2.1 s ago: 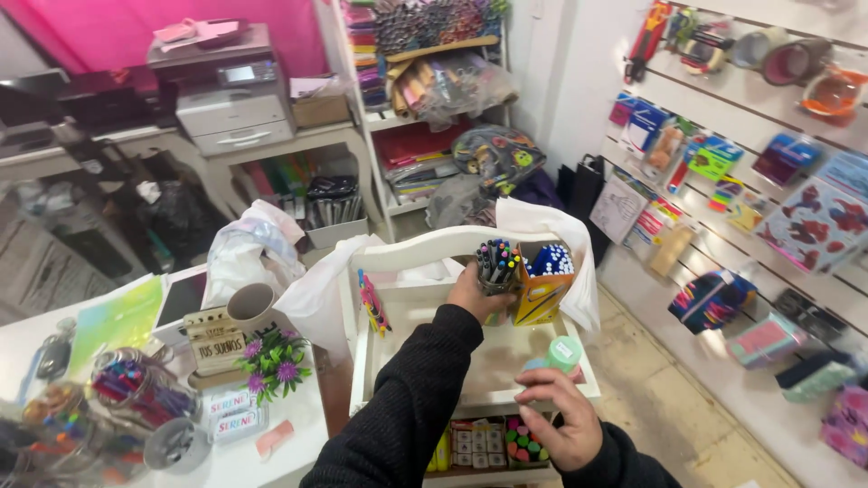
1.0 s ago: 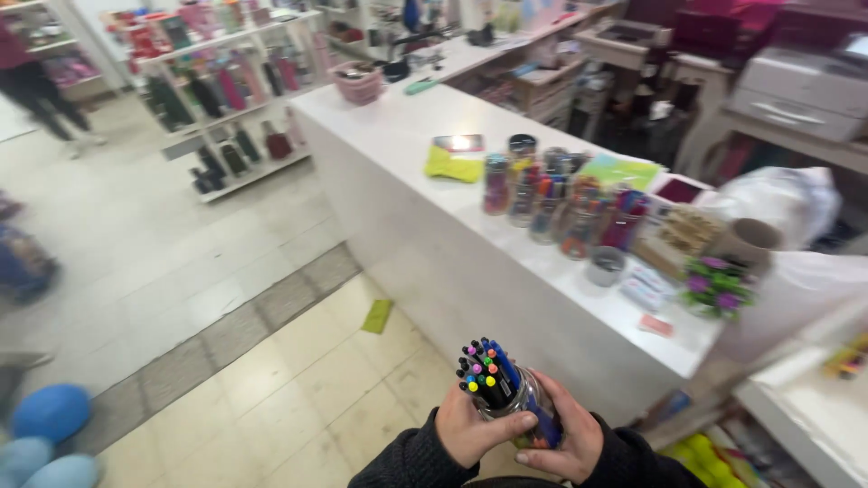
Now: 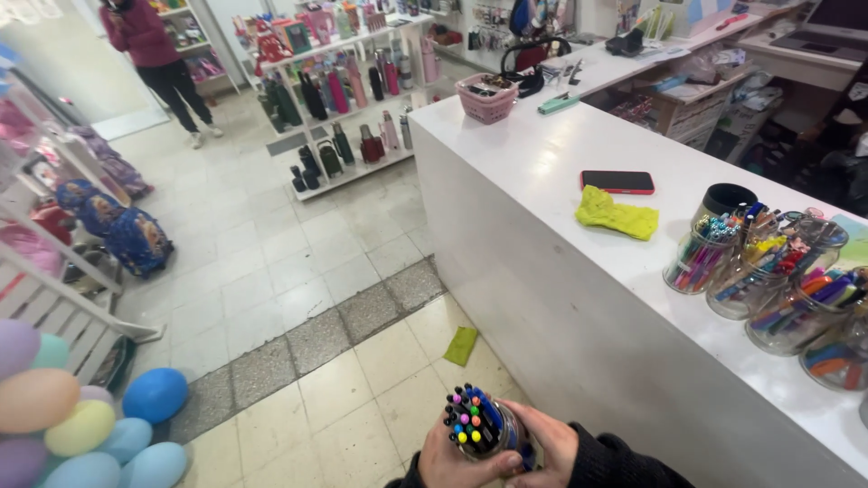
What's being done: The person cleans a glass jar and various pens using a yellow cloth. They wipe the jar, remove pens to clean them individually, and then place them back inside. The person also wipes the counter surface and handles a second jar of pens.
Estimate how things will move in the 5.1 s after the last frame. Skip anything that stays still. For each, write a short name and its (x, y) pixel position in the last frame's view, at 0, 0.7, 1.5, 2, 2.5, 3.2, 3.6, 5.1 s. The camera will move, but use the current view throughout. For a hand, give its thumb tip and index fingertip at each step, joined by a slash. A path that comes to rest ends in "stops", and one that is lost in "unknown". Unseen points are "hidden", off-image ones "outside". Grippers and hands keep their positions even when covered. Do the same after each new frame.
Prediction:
clear glass jar: (505, 442) (544, 231) (548, 156) (538, 153) (555, 174) (510, 174) (506, 184) (633, 268)
bunch of assorted pens: (475, 420) (531, 214) (548, 141) (537, 138) (551, 151) (507, 159) (486, 151) (661, 202)
yellow cloth: (617, 214) (617, 214) (686, 219) (604, 174) (593, 175) stops
phone in red case: (617, 182) (617, 182) (629, 200) (579, 160) (572, 153) stops
left hand: (522, 448)/(507, 403) (552, 237)/(543, 215) (551, 159)/(559, 147) (539, 156)/(545, 143) (561, 159)/(560, 149) (515, 160)/(511, 145) (502, 156)/(504, 151) (676, 188)/(674, 192)
right hand: (513, 453)/(512, 388) (567, 260)/(578, 236) (660, 215)/(672, 209) (576, 178)/(588, 170) (539, 201)/(573, 166) (506, 207)/(520, 168) (506, 219)/(508, 174) (620, 270)/(663, 270)

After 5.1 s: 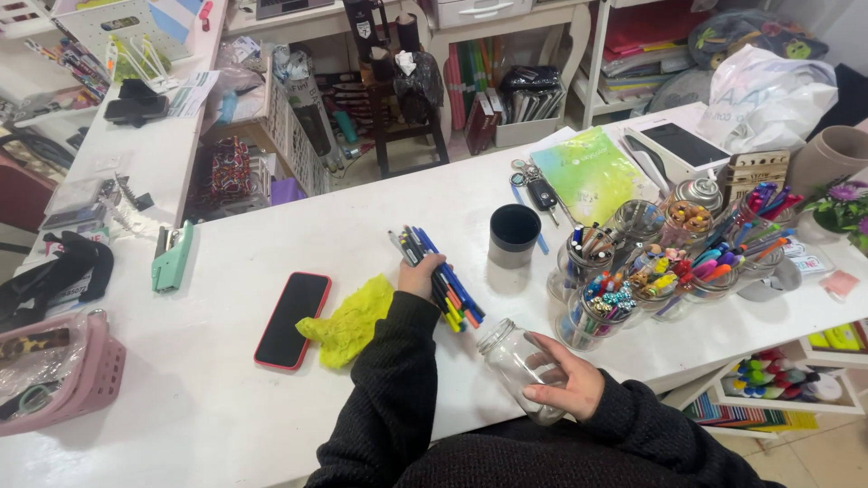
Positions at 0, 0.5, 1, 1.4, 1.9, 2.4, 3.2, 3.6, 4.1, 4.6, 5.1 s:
clear glass jar: (522, 370) (525, 367) (502, 346) (391, 363) (306, 386) (363, 413) (315, 398) (345, 422) (400, 409) (419, 404) (430, 412)
bunch of assorted pens: (439, 278) (482, 292) (467, 290) stops
yellow cloth: (350, 321) (350, 321) (350, 321) (350, 321) (333, 315) (288, 380) (339, 386) (369, 401) (384, 426) (411, 410) (423, 417)
left hand: (438, 257)/(429, 254) (477, 272)/(432, 241) (448, 313)/(434, 287) (390, 369)/(379, 346) (267, 400)/(297, 371) (338, 406)/(358, 370) (341, 410)/(284, 379) (361, 439)/(320, 400) (394, 433)/(373, 401) (373, 420)/(371, 384) (423, 463)/(361, 390)
right hand: (531, 394)/(529, 336) (536, 393)/(530, 332) (511, 362)/(503, 310) (407, 392)/(395, 319) (357, 331)/(351, 321) (328, 426)/(302, 381) (389, 412)/(354, 379) (391, 394)/(366, 362) (444, 463)/(400, 410) (467, 423)/(444, 421) (479, 416)/(430, 390)

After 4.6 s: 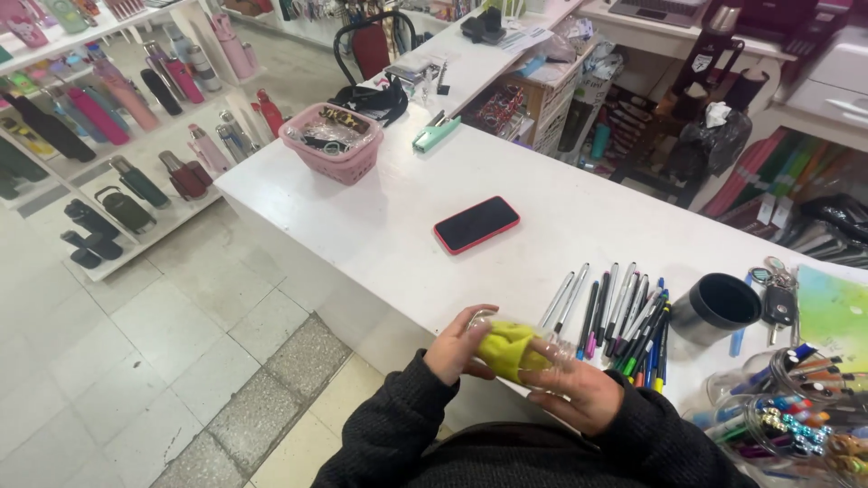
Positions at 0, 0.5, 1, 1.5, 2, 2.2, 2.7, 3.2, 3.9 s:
clear glass jar: (518, 350) (524, 359) (524, 339) (547, 331) (540, 347) (550, 344) (547, 325) (547, 330) (507, 313)
yellow cloth: (509, 348) (514, 359) (516, 341) (531, 331) (529, 345) (539, 348) (535, 325) (541, 331) (535, 314)
left hand: (486, 323)/(498, 306) (498, 376)/(496, 298) (494, 322)/(499, 291) (500, 310)/(504, 270) (510, 344)/(510, 283) (507, 360)/(514, 288) (505, 301)/(506, 283) (509, 339)/(504, 275) (485, 326)/(471, 271)
right hand: (537, 400)/(522, 381) (556, 400)/(531, 352) (544, 392)/(534, 358) (566, 396)/(553, 345) (547, 405)/(530, 348) (576, 385)/(550, 363) (556, 373)/(542, 348) (577, 368)/(559, 352) (577, 357)/(566, 325)

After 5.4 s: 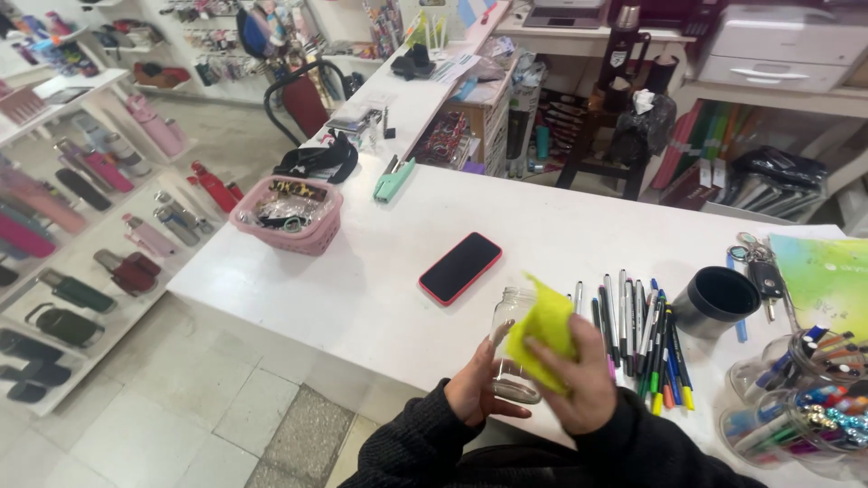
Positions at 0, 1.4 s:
clear glass jar: (514, 347) (531, 293)
yellow cloth: (544, 333) (586, 384)
left hand: (485, 336)/(508, 320) (538, 327)/(509, 277)
right hand: (525, 370)/(526, 341) (617, 390)/(603, 373)

